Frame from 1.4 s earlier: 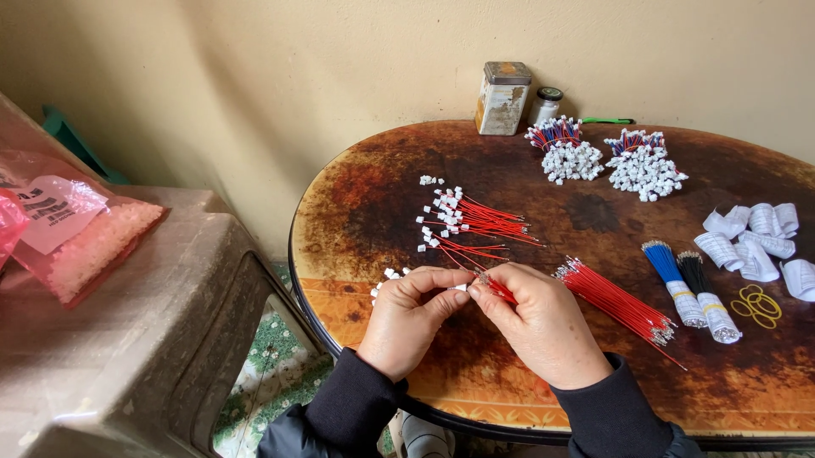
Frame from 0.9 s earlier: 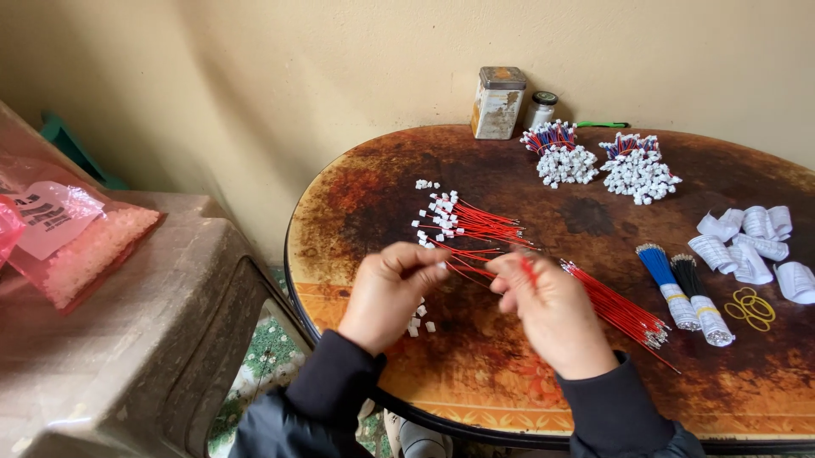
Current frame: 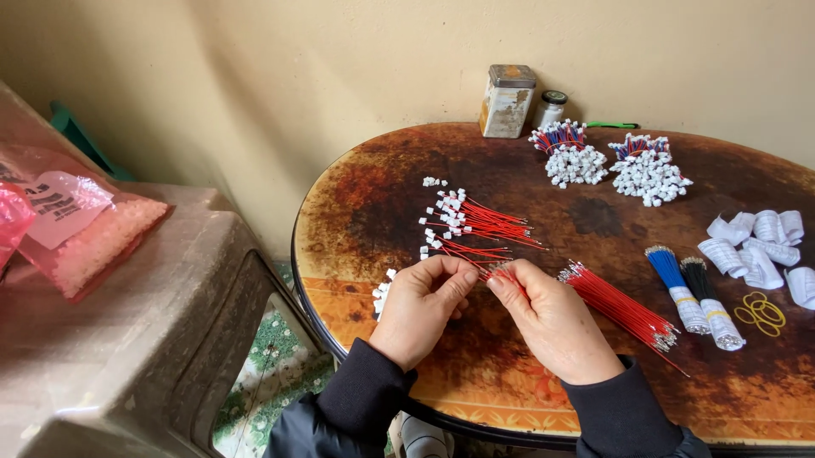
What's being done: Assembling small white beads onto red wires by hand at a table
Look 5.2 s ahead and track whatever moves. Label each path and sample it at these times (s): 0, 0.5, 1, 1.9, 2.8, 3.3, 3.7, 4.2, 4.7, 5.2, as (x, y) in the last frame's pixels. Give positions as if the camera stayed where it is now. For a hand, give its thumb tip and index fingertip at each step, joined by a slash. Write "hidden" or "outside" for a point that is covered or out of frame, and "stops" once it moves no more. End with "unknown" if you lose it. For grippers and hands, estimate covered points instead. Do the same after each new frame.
small bunch of red wires: (504, 276) (526, 282) (525, 283) (521, 286) (520, 289) (517, 293) (508, 291) (512, 285) (553, 260) (524, 272)
red wire with white bead: hidden (480, 280) (479, 278) (478, 280) (473, 282) (476, 284) (478, 282) (485, 271) (472, 250) hidden
left hand: (474, 271)/(473, 282) (468, 279)/(471, 281) (458, 279)/(468, 266) (456, 280)/(465, 267) (455, 276)/(471, 270) (463, 278)/(474, 273) (468, 275)/(478, 276) (478, 261)/(487, 265) (447, 252)/(454, 228) (454, 320)/(447, 312)
right hand: (492, 282)/(498, 295) (493, 285)/(501, 298) (497, 282)/(501, 299) (495, 283)/(495, 302) (490, 289)/(496, 306) (491, 290)/(506, 313) (484, 286)/(488, 301) (488, 278)/(487, 286) (541, 249)/(526, 257) (507, 266)/(502, 287)

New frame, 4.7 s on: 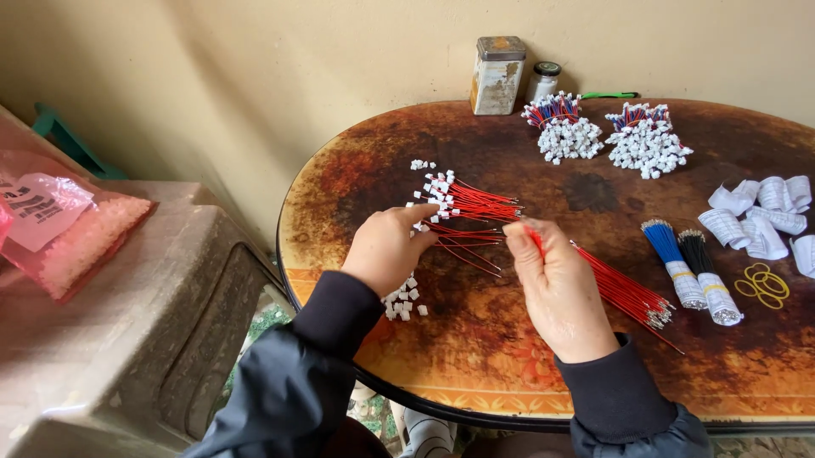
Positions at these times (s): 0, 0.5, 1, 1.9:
small bunch of red wires: (535, 239) (507, 252) (501, 266) (497, 266)
left hand: (430, 236)/(437, 211) (438, 304)/(430, 297) (463, 263)/(468, 263) (451, 264)/(457, 264)
right hand: (522, 228)/(509, 237) (488, 247)/(485, 269) (479, 268)/(495, 288) (466, 267)/(477, 283)

